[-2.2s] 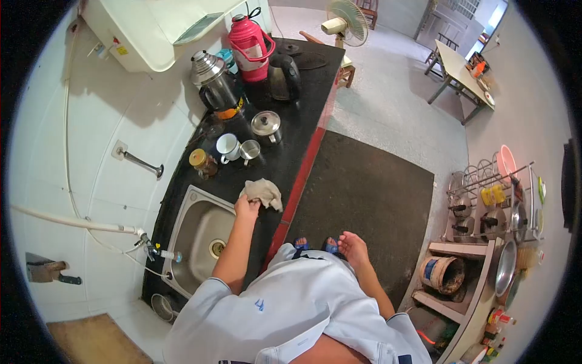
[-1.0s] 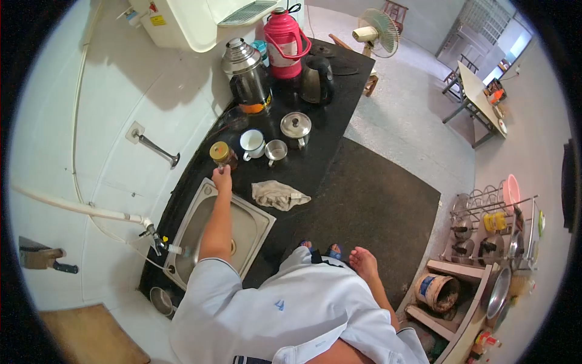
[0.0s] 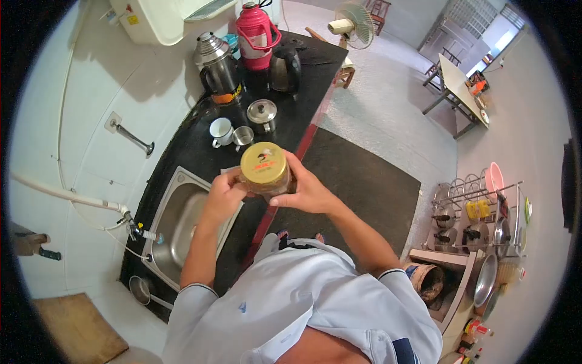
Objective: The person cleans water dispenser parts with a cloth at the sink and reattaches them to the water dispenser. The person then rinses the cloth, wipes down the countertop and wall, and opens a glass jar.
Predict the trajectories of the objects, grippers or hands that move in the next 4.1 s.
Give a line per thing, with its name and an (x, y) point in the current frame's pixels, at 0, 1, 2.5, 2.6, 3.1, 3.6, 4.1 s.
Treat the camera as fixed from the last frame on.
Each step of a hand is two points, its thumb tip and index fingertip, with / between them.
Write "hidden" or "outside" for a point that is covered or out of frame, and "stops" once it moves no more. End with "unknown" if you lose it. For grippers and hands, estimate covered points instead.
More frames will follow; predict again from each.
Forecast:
glass jar with handle and green label: (269, 180) (303, 212) (411, 255) (422, 261) (525, 300) hidden (455, 256)
gold jar lid: (263, 162) (337, 220) hidden hidden hidden hidden hidden
left hand: (246, 180)/(253, 175) (304, 199)/(314, 189) (273, 170)/(412, 161) (279, 177)/(437, 154) (332, 229)/(516, 128) (334, 121)/(507, 129) (298, 124)/(428, 129)
right hand: (272, 203)/(276, 151) (307, 207)/(315, 192) (359, 237)/(351, 237) (358, 237)/(350, 237) (354, 238)/(348, 237) (352, 239)/(346, 239) (352, 242)/(345, 242)

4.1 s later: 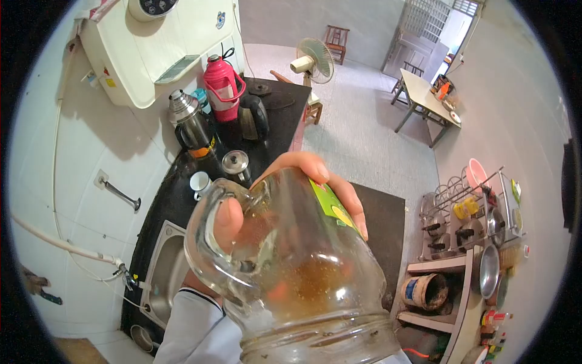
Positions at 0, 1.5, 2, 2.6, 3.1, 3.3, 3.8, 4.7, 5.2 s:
glass jar with handle and green label: (300, 268) (324, 292) (322, 291) (325, 285) (345, 252) (331, 246) (318, 254) (327, 261) hidden
left hand: (210, 194)/(325, 169) (209, 243)/(350, 176) (188, 255)/(357, 170) (185, 220)/(389, 132) (203, 179)/(414, 89) (203, 204)/(354, 124) (221, 190)/(325, 141) (221, 215)/(350, 148) unknown

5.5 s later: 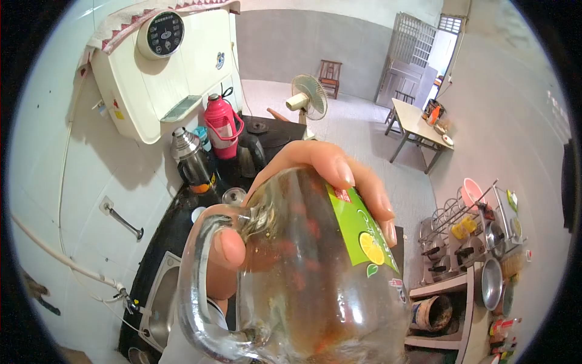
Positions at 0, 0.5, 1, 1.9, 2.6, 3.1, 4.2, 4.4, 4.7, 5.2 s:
glass jar with handle and green label: hidden hidden (317, 277) (324, 278) (323, 271) (331, 283) (330, 286) (326, 288) (334, 293) (345, 306)

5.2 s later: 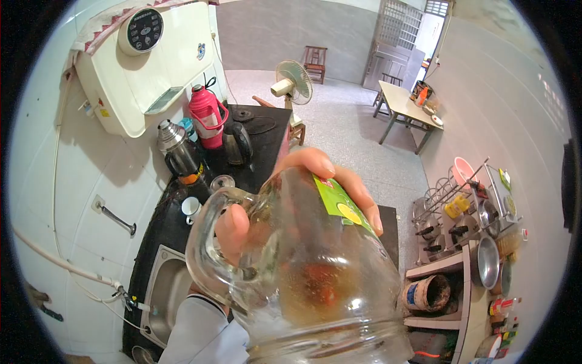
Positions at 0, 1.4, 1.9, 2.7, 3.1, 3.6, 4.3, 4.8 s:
glass jar with handle and green label: (311, 271) (300, 273) (299, 262) (316, 257) (309, 252) (299, 248) (287, 237) (290, 225)
left hand: (205, 206)/(329, 163) (166, 228)/(310, 131) (210, 210)/(319, 154) (213, 194)/(329, 152) (198, 208)/(330, 153) (191, 215)/(324, 139) (132, 222)/(296, 98) (176, 192)/(320, 106)

